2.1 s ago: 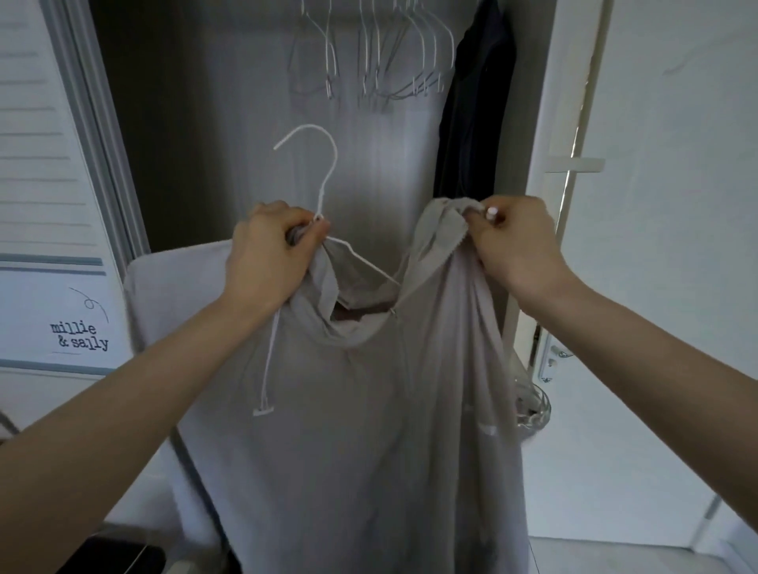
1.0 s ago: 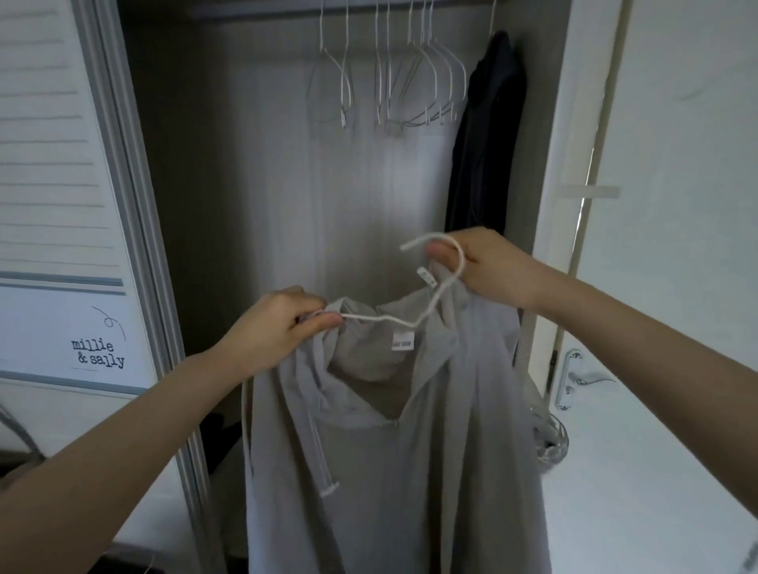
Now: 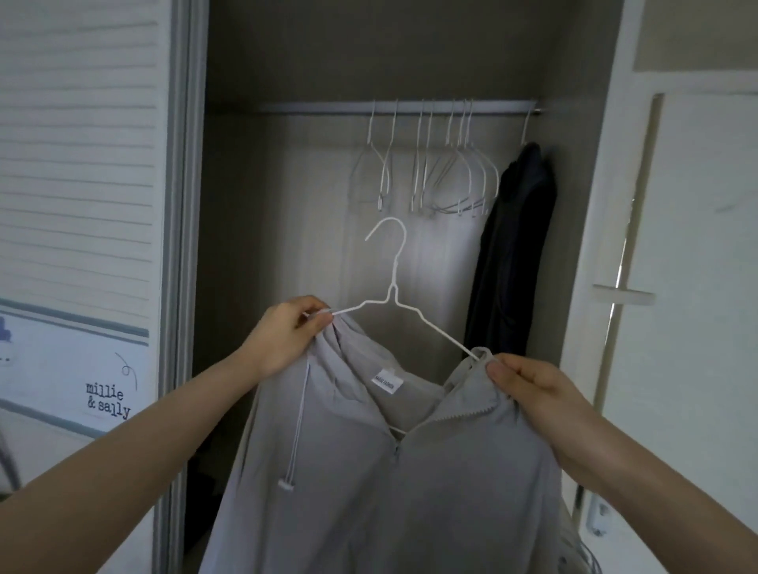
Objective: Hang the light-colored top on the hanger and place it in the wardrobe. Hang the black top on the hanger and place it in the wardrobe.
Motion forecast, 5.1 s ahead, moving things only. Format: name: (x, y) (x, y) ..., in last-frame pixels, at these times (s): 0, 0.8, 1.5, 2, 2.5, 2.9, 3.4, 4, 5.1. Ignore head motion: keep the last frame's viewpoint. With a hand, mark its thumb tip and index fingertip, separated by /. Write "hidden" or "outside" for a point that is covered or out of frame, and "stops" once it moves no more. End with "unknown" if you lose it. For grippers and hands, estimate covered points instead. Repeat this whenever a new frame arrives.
light gray hooded top: (397, 473) (483, 355) (485, 300) (460, 279) (445, 292) (438, 308) (468, 310) (468, 310) hidden
white wire hanger: (393, 296) (510, 216) (512, 143) (508, 124) (494, 140) (496, 145) (496, 145) hidden hidden
left hand: (331, 313)/(334, 317) (484, 249)/(494, 224) (473, 242)/(475, 223) (447, 276)/(457, 254) (435, 285)/(436, 283) (431, 297)/(429, 297) (358, 377)/(375, 364) outside unknown
right hand: (487, 361)/(470, 387) (528, 233)/(519, 256) (506, 159)/(492, 177) (499, 140)/(505, 140) (475, 173)/(488, 154) (442, 225)/(454, 188) (403, 344)/(410, 306) outside unknown

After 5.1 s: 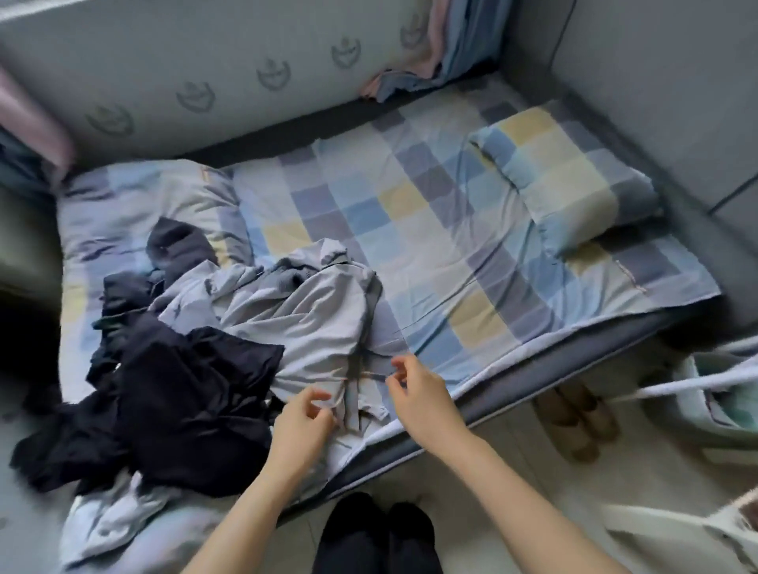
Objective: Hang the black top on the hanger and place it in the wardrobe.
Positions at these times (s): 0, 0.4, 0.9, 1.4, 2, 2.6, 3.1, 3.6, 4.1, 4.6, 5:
black top: (201, 402) (175, 386) (175, 388) (125, 368) (45, 382) (370, 565) outside hidden hidden hidden hidden
left hand: (324, 414)/(334, 402) (219, 423)/(214, 421) (223, 415)/(213, 421) (164, 399)/(165, 405) (187, 385)/(198, 385) (388, 458)/(417, 433) (476, 454)/(518, 458) outside outside outside unknown
right hand: (390, 374)/(390, 360) (286, 364)/(292, 362) (246, 413)/(254, 415) (254, 346)/(223, 373) (204, 312)/(174, 293) (511, 481)/(530, 376) outside outside unknown

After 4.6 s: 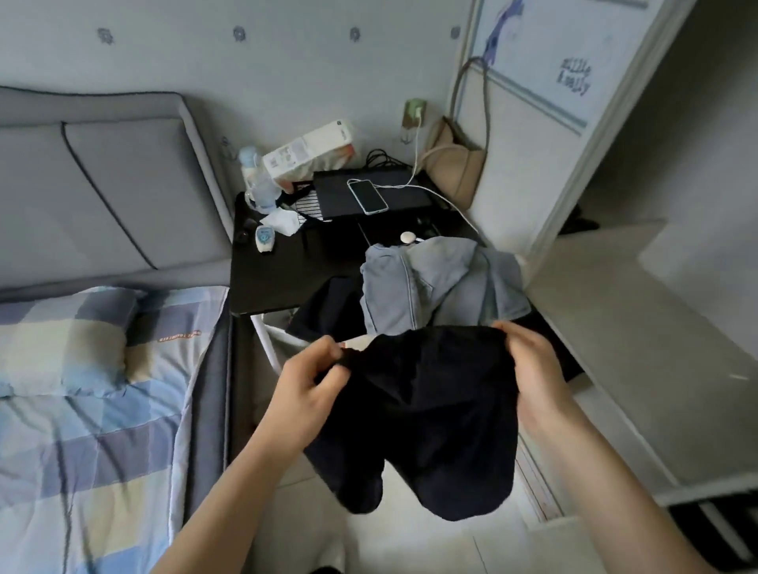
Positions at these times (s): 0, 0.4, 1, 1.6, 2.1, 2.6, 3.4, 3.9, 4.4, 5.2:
black top: (420, 414) (434, 419) (476, 365) (605, 350) (675, 268) (657, 244) outside (725, 176) (749, 174) outside
left hand: (344, 368)/(340, 376) (464, 343)/(448, 345) (458, 315)/(478, 299) (634, 286)/(644, 277) (716, 210)/(709, 210) (634, 157)/(634, 159) outside outside outside outside
right hand: (489, 337)/(484, 348) (492, 307)/(470, 324) (518, 311)/(507, 306) (684, 279)/(672, 274) (724, 295)/(739, 282) outside outside outside outside outside

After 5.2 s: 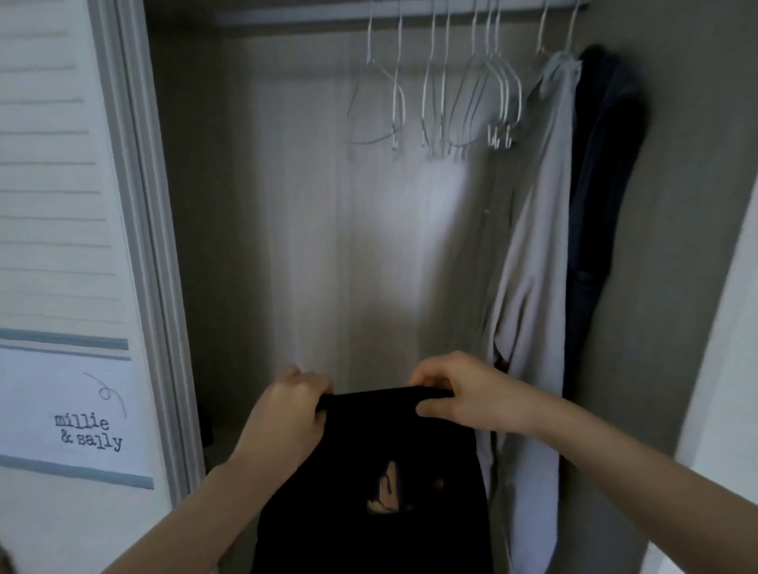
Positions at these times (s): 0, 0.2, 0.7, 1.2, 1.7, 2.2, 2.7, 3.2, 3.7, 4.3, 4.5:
black top: (373, 485) (378, 451) (331, 355) hidden hidden hidden (374, 366) (400, 413) (344, 435) (351, 458) (392, 442)
white wire hanger: (499, 59) (499, 59) (499, 59) hidden hidden hidden outside (535, 129) (490, 247) (421, 288) (415, 267)
left hand: (324, 402)/(330, 399) (320, 403)/(328, 401) (331, 331)/(327, 346) unknown
right hand: (413, 404)/(406, 396) (409, 427)/(409, 421) (460, 140)/(453, 147) unknown

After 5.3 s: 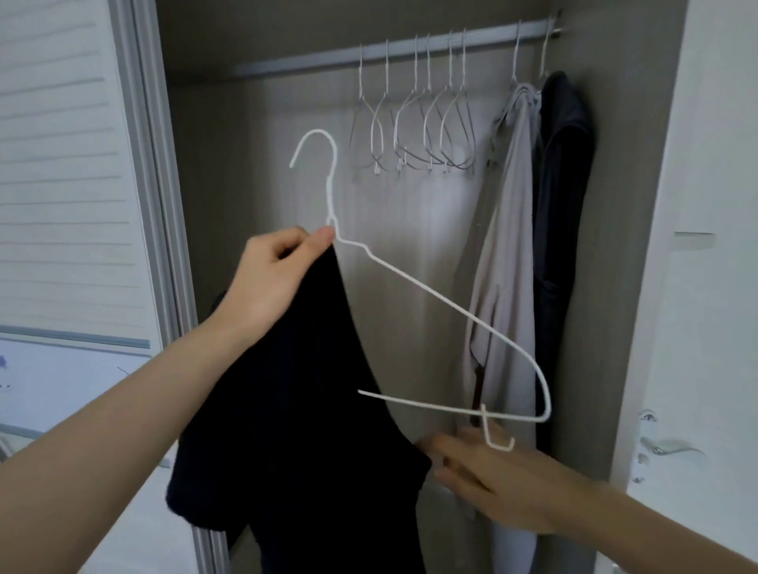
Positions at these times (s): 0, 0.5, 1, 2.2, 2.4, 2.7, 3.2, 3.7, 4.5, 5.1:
black top: (308, 426) (291, 434) (320, 447) (345, 456) (352, 444) (353, 428) (434, 392) (471, 315) (441, 242) (449, 256)
white wire hanger: (334, 237) (344, 253) (329, 300) (338, 299) (344, 289) (347, 272) (414, 212) (434, 122) (470, 71) (456, 91)
left hand: (331, 226)/(306, 272) (339, 246)/(320, 282) (319, 295)/(307, 306) (273, 293)/(277, 331) (310, 313)/(306, 330) (316, 293)/(310, 310) (410, 266)/(398, 245) (438, 221)/(458, 193) (437, 227)/(446, 215) (447, 245)/(450, 236)
right hand: (436, 461)/(417, 449) (362, 520)/(369, 494) (418, 391)/(421, 401) (428, 327)/(435, 356) (431, 325)/(425, 344) (449, 322)/(463, 357) (479, 248)/(457, 277) (476, 143)/(476, 159) (473, 88)/(472, 90) (471, 152)/(470, 125)

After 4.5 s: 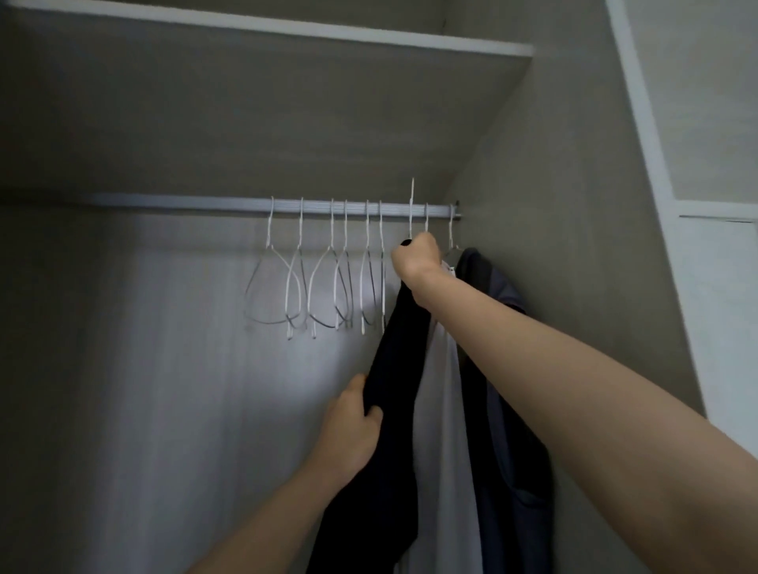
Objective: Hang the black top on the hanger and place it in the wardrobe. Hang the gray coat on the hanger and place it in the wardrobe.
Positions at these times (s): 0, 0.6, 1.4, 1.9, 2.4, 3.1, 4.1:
black top: (385, 438) (398, 459) (403, 525) (403, 525) hidden hidden hidden
white wire hanger: (411, 237) (397, 255) (397, 255) hidden hidden hidden hidden
left hand: (370, 409)/(382, 393) (387, 436)/(389, 422) outside unknown
right hand: (405, 253)/(407, 255) (408, 317)/(404, 288) outside unknown

